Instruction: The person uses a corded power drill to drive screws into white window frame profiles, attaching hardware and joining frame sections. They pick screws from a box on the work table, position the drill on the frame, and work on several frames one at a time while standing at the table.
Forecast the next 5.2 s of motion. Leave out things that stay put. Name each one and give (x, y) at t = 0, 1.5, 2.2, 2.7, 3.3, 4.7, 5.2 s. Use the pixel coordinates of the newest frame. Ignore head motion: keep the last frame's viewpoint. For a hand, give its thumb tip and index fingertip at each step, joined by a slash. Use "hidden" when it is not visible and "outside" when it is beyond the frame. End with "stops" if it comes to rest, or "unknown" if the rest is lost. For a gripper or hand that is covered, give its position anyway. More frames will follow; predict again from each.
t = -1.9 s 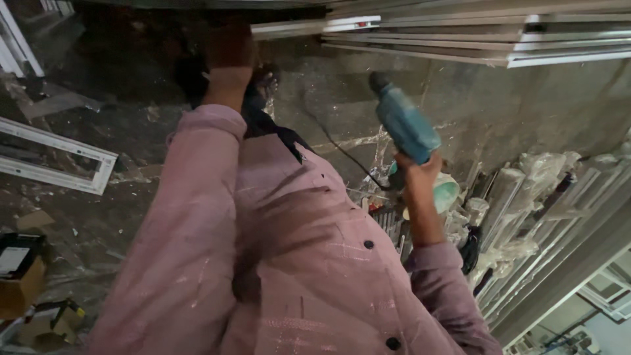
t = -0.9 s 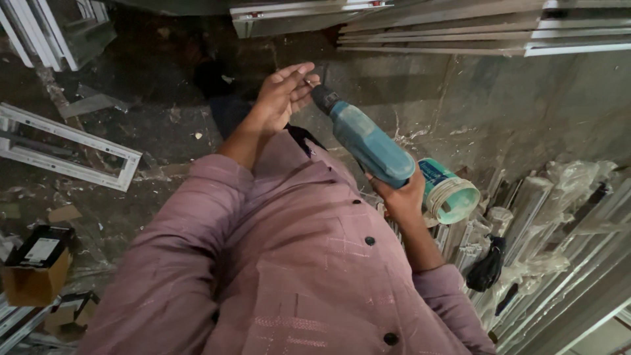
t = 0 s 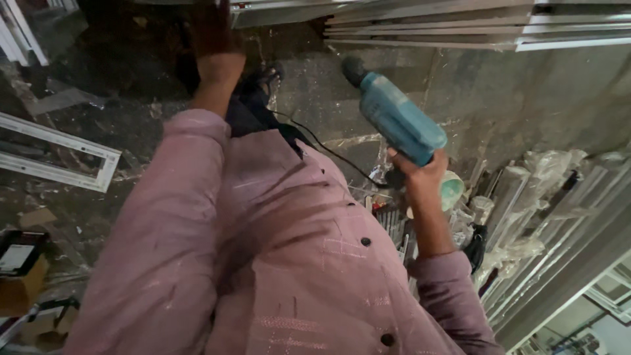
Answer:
teal corded power drill: (399, 116) (412, 57) (409, 53) (407, 50) (405, 50) (402, 53) (394, 56)
small white window frame: (301, 10) (299, 30) (298, 29) (294, 29) stops
left hand: (245, 24)/outside (235, 42)/(240, 26) (236, 39)/(239, 31) (239, 42)/(244, 34) (243, 51)/(243, 39) (244, 61)/(243, 37) (241, 49)/(243, 38)
right hand: (391, 152)/(408, 135) (411, 88)/(435, 65) (412, 83)/(437, 57) (413, 80)/(434, 51) (415, 80)/(433, 51) (417, 83)/(431, 53) (423, 79)/(421, 51)

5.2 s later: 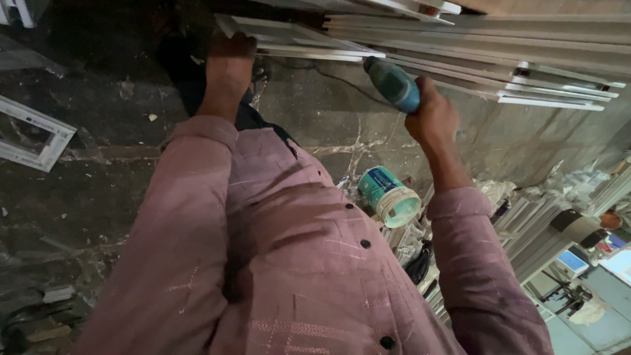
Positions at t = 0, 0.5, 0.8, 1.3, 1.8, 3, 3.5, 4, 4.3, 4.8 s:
teal corded power drill: (393, 84) (386, 93) (401, 100) (358, 172) (349, 180) hidden hidden hidden (276, 186) (321, 153)
small white window frame: (299, 40) (301, 44) (305, 39) (312, 24) (300, 18) stops
left hand: (248, 50)/(252, 39) (249, 49)/(254, 40) (251, 41)/(253, 29) (246, 20)/outside (220, 72)/(207, 56) outside outside outside unknown
right hand: (415, 109)/(418, 84) (413, 110)/(405, 89) (414, 135)/(426, 102) (363, 192)/(377, 169) (339, 179)/(353, 161) (279, 162)/(293, 166) unknown

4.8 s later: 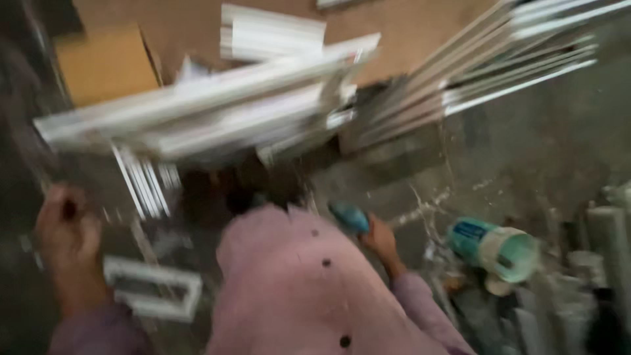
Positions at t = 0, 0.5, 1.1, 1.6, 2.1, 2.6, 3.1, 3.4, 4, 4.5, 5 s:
teal corded power drill: (351, 218) (347, 213) (345, 208) (335, 188) (326, 159) (344, 161) (344, 170) (341, 170) (307, 153) (297, 148) (295, 148)
small white window frame: (304, 140) (304, 140) (304, 140) (304, 140) (295, 145) (294, 147) (297, 147) (297, 146) (290, 146) stops
left hand: (61, 190)/(63, 205) (256, 207)/(259, 200) (263, 192)/(268, 194) (267, 176)/(271, 184) (270, 153)/(271, 152) (282, 154)/(281, 141) (279, 154)/(278, 144) (276, 153)/(275, 145) (264, 155)/(259, 144) stops
right hand: (357, 228)/(363, 218) (364, 232)/(364, 202) (364, 234)/(365, 199) (348, 211)/(351, 174) (335, 178)/(344, 150) (350, 183)/(361, 159) (351, 189)/(361, 165) (347, 189)/(357, 163) (320, 172)/(323, 141) (311, 165)/(310, 137) (308, 165)/(306, 134)

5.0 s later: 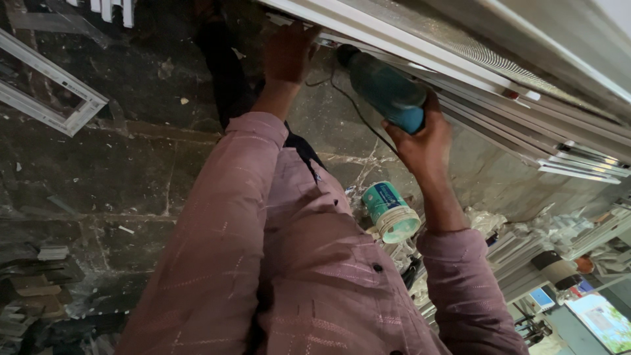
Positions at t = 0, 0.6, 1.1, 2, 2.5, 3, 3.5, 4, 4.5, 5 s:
teal corded power drill: (385, 88) (375, 90) (374, 83) (371, 81) (371, 78) (378, 88) (377, 151) (380, 167) (386, 152) (399, 96)
small white window frame: (340, 41) (348, 43) (345, 42) (343, 41) (341, 40) (342, 41) (356, 47) (356, 47) (356, 47) (350, 44)
left hand: (316, 37)/(323, 14) (317, 40)/(324, 17) (319, 38)/(325, 22) (320, 34)/(327, 16) (315, 34)/(328, 15) (319, 23)/(327, 7) (313, 70)/(318, 68) (323, 81)/(325, 81) (337, 73)/(341, 66) (327, 37)/(334, 6)
right hand: (385, 121)/(413, 83) (381, 126)/(407, 79) (389, 116)/(408, 71) (389, 113)/(397, 70) (388, 106)/(397, 64) (393, 120)/(404, 81) (377, 184)/(404, 153) (375, 200)/(403, 170) (384, 185)/(415, 161) (396, 129)/(425, 110)

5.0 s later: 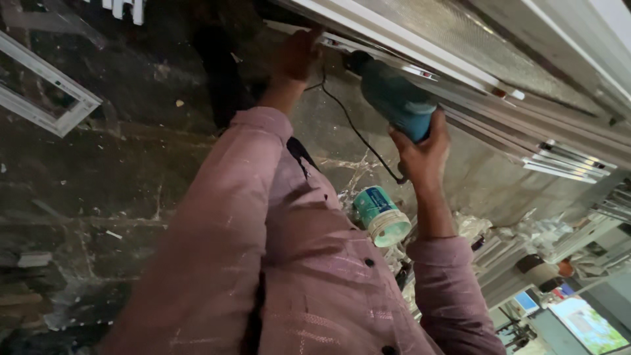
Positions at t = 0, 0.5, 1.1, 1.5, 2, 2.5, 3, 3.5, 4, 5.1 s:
teal corded power drill: (396, 96) (393, 88) (384, 91) (376, 99) (373, 101) (372, 105) (369, 105) (378, 113) (366, 121) (341, 130)
small white window frame: (347, 48) (345, 46) (347, 51) (346, 57) (344, 56) (343, 57) (342, 58) (344, 63) (341, 66) (337, 70)
left hand: (327, 40)/(334, 11) (326, 34)/(330, 15) (327, 35)/(332, 26) (319, 47)/(326, 35) (322, 52)/(328, 45) (313, 63)/(326, 47) (309, 75)/(325, 49) (303, 79)/(320, 58) (313, 75)/(325, 59) (314, 83)/(322, 73)
right hand: (393, 127)/(420, 109) (391, 117)/(418, 89) (387, 121)/(417, 86) (384, 131)/(405, 93) (385, 131)/(398, 96) (389, 132)/(397, 97) (391, 131)/(391, 99) (383, 143)/(402, 112) (371, 149)/(391, 120) (369, 153)/(362, 122)

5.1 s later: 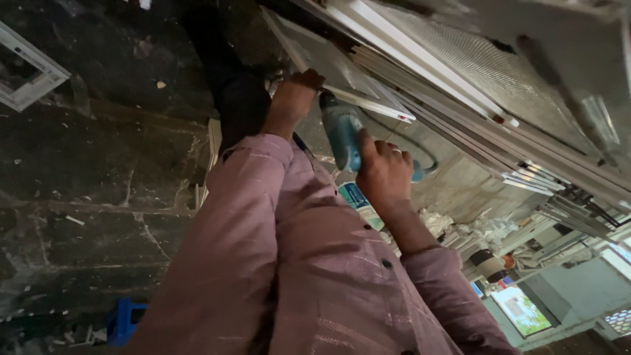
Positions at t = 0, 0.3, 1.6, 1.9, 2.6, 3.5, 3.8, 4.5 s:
teal corded power drill: (344, 136) (339, 138) (338, 231) (334, 209) (316, 173) (453, 267) (420, 238) hidden
small white window frame: (333, 69) (332, 71) (336, 34) (332, 31) (332, 31) (332, 31) (332, 31) hidden
left hand: (317, 85)/(326, 76) (319, 79)/(323, 73) (336, 52)/(337, 24) (305, 116)/(294, 83) (237, 153)/(228, 126) outside outside unknown
right hand: (370, 160)/(366, 131) (363, 162)/(357, 136) (331, 235)/(344, 225) (335, 213)/(344, 196) (318, 196)/(336, 166) (413, 292)/(396, 270) (365, 278)/(331, 262) unknown

